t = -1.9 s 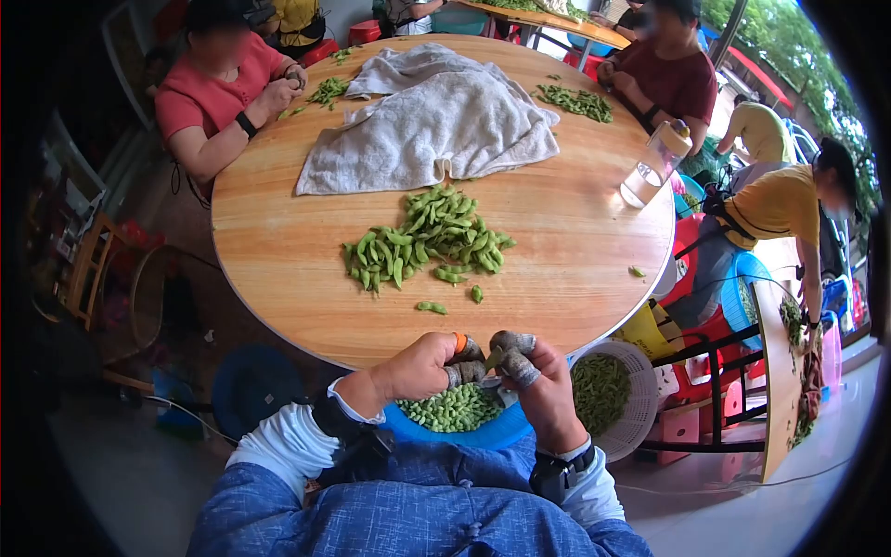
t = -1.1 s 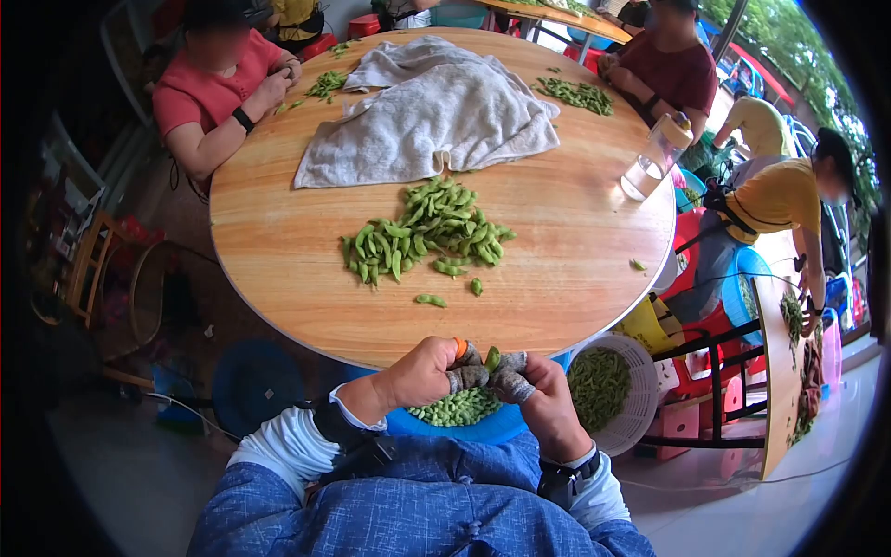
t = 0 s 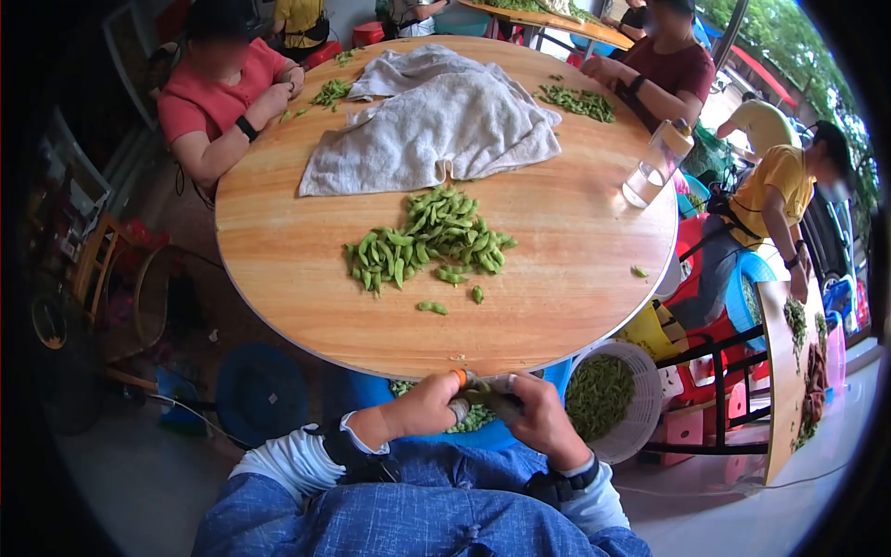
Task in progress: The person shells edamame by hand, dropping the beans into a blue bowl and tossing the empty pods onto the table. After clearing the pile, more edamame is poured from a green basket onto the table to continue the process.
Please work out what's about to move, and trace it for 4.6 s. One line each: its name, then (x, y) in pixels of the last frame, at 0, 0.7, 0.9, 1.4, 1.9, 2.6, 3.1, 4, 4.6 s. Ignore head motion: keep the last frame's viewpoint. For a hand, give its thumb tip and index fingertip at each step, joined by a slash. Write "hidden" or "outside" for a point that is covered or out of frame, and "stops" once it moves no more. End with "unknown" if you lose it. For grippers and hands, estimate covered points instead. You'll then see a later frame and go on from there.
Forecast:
green edamame pod: (448, 276) (461, 306) (468, 351) (477, 378) (494, 375) (448, 346) (437, 306) (454, 405) (442, 417)
left hand: (470, 402)/(484, 390) (454, 314)/(446, 306) (456, 347)/(457, 338) (470, 381)/(477, 362) (487, 363)/(488, 359) (438, 319)/(453, 326) (439, 315)/(444, 308) (454, 395)/(446, 408) (448, 415)/(431, 425)
right hand: (497, 403)/(495, 390) (515, 363)/(510, 343) (488, 340)/(478, 329) (553, 379)/(549, 369) (498, 400)/(487, 374) (500, 423)/(494, 411) (477, 383)/(467, 365) (486, 410)/(476, 399) (468, 418)/(462, 407)

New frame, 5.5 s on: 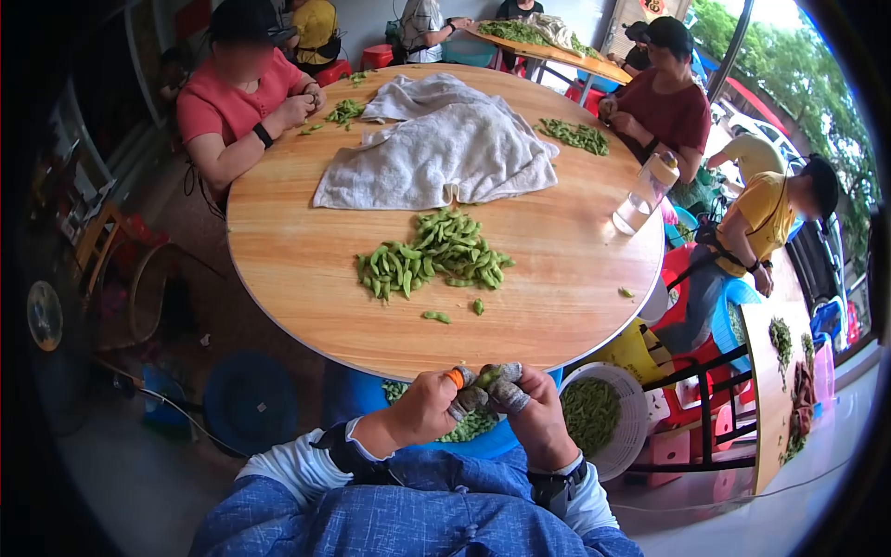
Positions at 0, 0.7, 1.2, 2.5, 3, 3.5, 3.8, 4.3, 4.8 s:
green edamame pod: hidden hidden hidden hidden hidden (491, 352) (493, 366) (493, 375) (493, 376)
left hand: (476, 398)/(480, 380) (473, 389)/(475, 368) (458, 351)/(470, 373) (453, 286)/(450, 284) (459, 342)/(456, 335) (483, 364)/(476, 372) (481, 378)/(476, 384) (479, 388)/(478, 393) (480, 388)/(483, 393)
right hand: (497, 387)/(487, 375) (491, 378)/(482, 365) (487, 378)/(481, 366) (598, 390)/(600, 381) (498, 337)/(487, 328) (515, 360)/(503, 345) (510, 369)/(496, 363) stops

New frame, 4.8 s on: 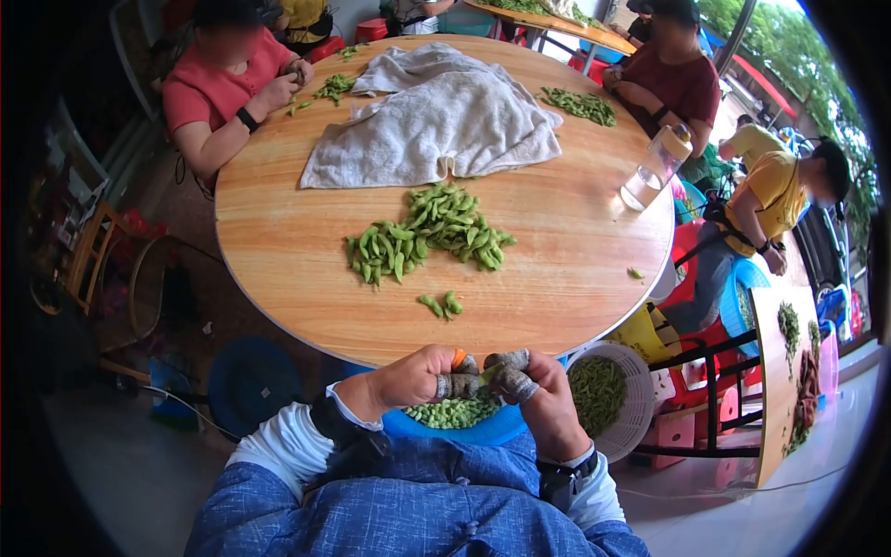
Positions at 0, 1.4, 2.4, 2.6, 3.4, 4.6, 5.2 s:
left hand: (476, 387)/(479, 392) (474, 384)/(479, 361) (462, 344)/(466, 348) (464, 353)/(465, 349) (469, 379)/(475, 347) (475, 370)/(479, 366) (484, 375)/(492, 366)
right hand: (505, 372)/(493, 364) (494, 374)/(494, 369) (510, 370)/(503, 360) (504, 372)/(498, 362) (492, 384)/(481, 377) (491, 388)/(485, 375) (496, 372)/(492, 361)

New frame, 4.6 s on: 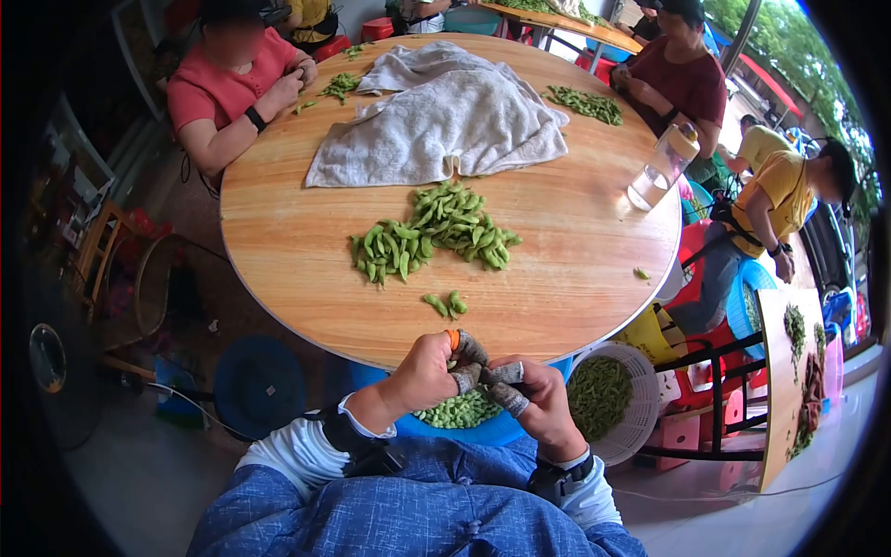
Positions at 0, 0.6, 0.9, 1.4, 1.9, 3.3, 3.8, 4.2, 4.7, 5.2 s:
short edamame pod: (457, 302) (457, 302) (457, 302) (455, 298) (481, 327) (482, 346) (485, 340) (474, 342) (468, 346) (459, 342)
left hand: (478, 371)/(483, 367) (487, 376)/(496, 367) (471, 379)/(491, 370) (455, 331)/(462, 315) (479, 329)/(476, 334) (452, 362)/(463, 341) (472, 352)/(474, 341) (468, 341)/(475, 341) (459, 336)/(465, 341) (455, 330)/(462, 332)
right hand: (494, 389)/(489, 376) (499, 373)/(496, 361) (492, 379)/(493, 366) (645, 370)/(638, 362) (521, 368)/(515, 347) (492, 349)/(484, 342) (494, 352)/(487, 344) (480, 361)/(482, 351) (476, 361)/(477, 351) (475, 363)/(472, 353)

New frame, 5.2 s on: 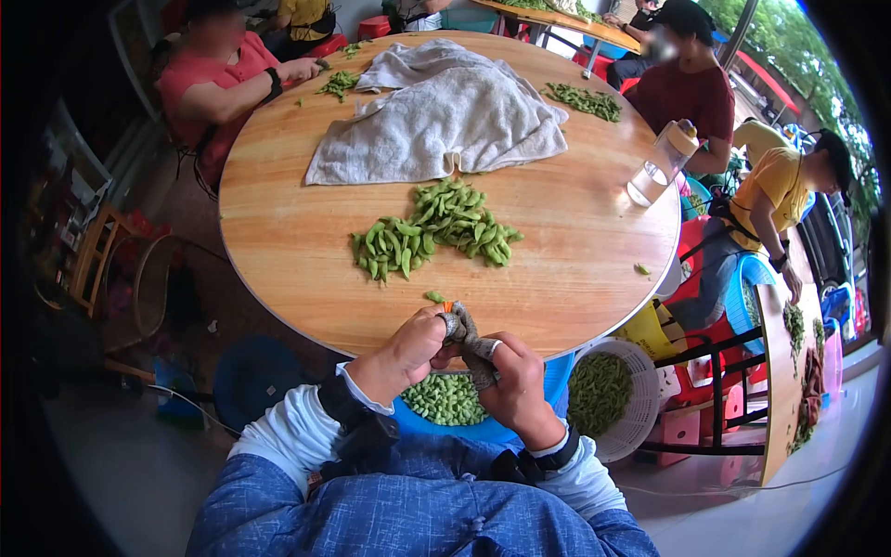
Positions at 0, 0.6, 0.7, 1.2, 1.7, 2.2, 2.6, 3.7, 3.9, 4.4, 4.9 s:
short edamame pod: (464, 338) (529, 319) (534, 321) (559, 329) stops
left hand: (459, 327)/(466, 328) (463, 337)/(466, 307) (461, 335)/(465, 305) (479, 370)/(487, 319) (481, 350)/(482, 341) (490, 350)/(503, 342) (481, 352)/(495, 346) (479, 356)/(486, 344) (484, 354)/(490, 358) (497, 349)/(492, 361) (494, 363)/(490, 364)
right hand: (479, 359)/(477, 349) (538, 322)/(537, 310) (557, 317)/(560, 302) (491, 368)/(479, 357) (495, 355)/(498, 337) (507, 364)/(508, 348) (534, 353)/(533, 340) (511, 363)/(509, 351) (509, 361)/(502, 347) (516, 366)/(502, 354) (508, 359)/(501, 353)

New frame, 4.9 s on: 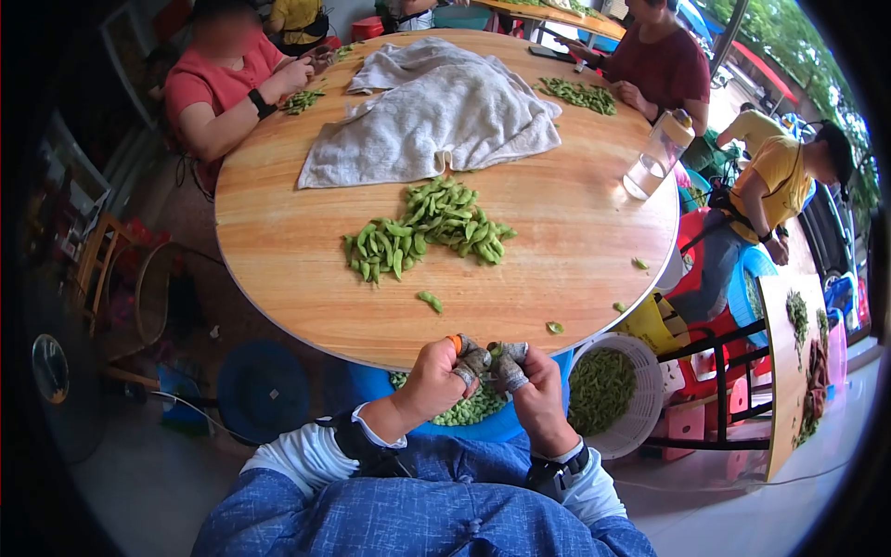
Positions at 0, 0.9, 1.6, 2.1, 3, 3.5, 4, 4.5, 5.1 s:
green edamame pod: (430, 301) (430, 301) (401, 297) hidden hidden hidden hidden hidden hidden
green edamame pod: hidden hidden hidden hidden hidden hidden hidden (446, 303) (476, 355)
left hand: (485, 363)/(482, 365) (470, 376)/(477, 378) (456, 426)/(472, 417) (460, 425)/(474, 413) (309, 264)/(346, 262) (330, 281)/(381, 276) (357, 293)/(410, 285) (443, 319)/(441, 301) (465, 354)/(465, 341)
right hand: (500, 359)/(493, 353) (487, 378)/(487, 371) (431, 317)/(409, 301) (609, 292)/(608, 280) (550, 312)/(555, 284) (515, 344)/(513, 325) (447, 371)/(427, 348) (496, 371)/(493, 350) (482, 374)/(486, 338)

